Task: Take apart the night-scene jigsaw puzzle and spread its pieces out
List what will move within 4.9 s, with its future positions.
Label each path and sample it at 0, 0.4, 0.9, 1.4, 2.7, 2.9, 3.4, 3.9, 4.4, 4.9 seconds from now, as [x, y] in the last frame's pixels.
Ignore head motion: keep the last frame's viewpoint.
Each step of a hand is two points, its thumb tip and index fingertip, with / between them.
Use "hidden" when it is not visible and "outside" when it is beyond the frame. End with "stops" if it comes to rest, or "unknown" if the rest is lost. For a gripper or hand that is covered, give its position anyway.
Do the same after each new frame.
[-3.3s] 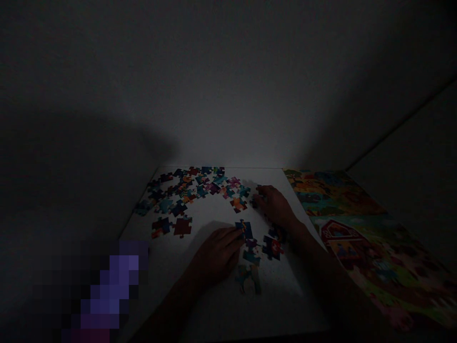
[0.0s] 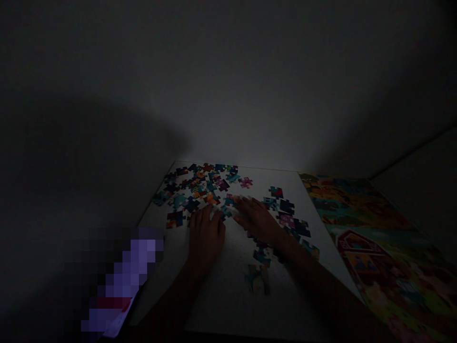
pink puzzle piece: [246, 182] [246, 182] [246, 182] [243, 185] [253, 184] [274, 170] [278, 182] [277, 183] [277, 182] [275, 186]
teal and pink puzzle piece: [231, 201] [226, 207] [225, 211] [227, 210] [227, 210] [227, 210] hidden hidden hidden hidden
purple puzzle piece: [223, 185] [223, 185] [223, 185] [223, 185] [224, 186] [227, 187] [242, 194] [251, 199] [256, 203] [255, 203]
left hand: [218, 221]/[221, 213] [216, 220]/[218, 209] [221, 220]/[225, 212] [219, 219]/[221, 210] [222, 193]/[220, 187] [224, 194]/[224, 187] [239, 203]/[241, 197] [246, 209]/[250, 204] [248, 211]/[255, 207] [241, 207]/[249, 202]
right hand: [235, 219]/[231, 202] [229, 230]/[227, 226] [246, 204]/[241, 200] [236, 199]/[238, 187] [257, 189]/[250, 185] [274, 176]/[269, 171] [280, 184]/[276, 183] [277, 184]/[274, 183] stops

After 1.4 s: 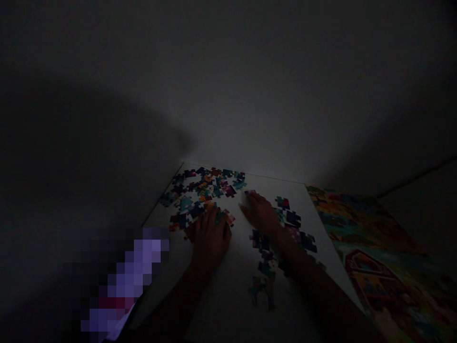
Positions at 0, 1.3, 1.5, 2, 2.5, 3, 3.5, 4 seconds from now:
pink puzzle piece: [250, 193] [263, 192] [283, 180] [286, 192] [284, 193] [284, 193] [282, 196] [294, 197]
purple puzzle piece: [228, 191] [231, 192] [234, 193] [249, 202] [258, 208] [262, 212] stops
left hand: [225, 226]/[227, 217] [228, 200]/[226, 193] [230, 200]/[231, 194] [245, 211]/[247, 205] [252, 218]/[256, 213] [254, 220]/[261, 216] [246, 215]/[255, 210] [241, 210]/[249, 207]
right hand: [242, 206]/[244, 195] [264, 199]/[258, 193] [283, 187]/[277, 182] [286, 195]/[282, 194] [283, 195]/[280, 194] [283, 195]/[280, 194] [280, 196]/[278, 197] [293, 196]/[287, 199]

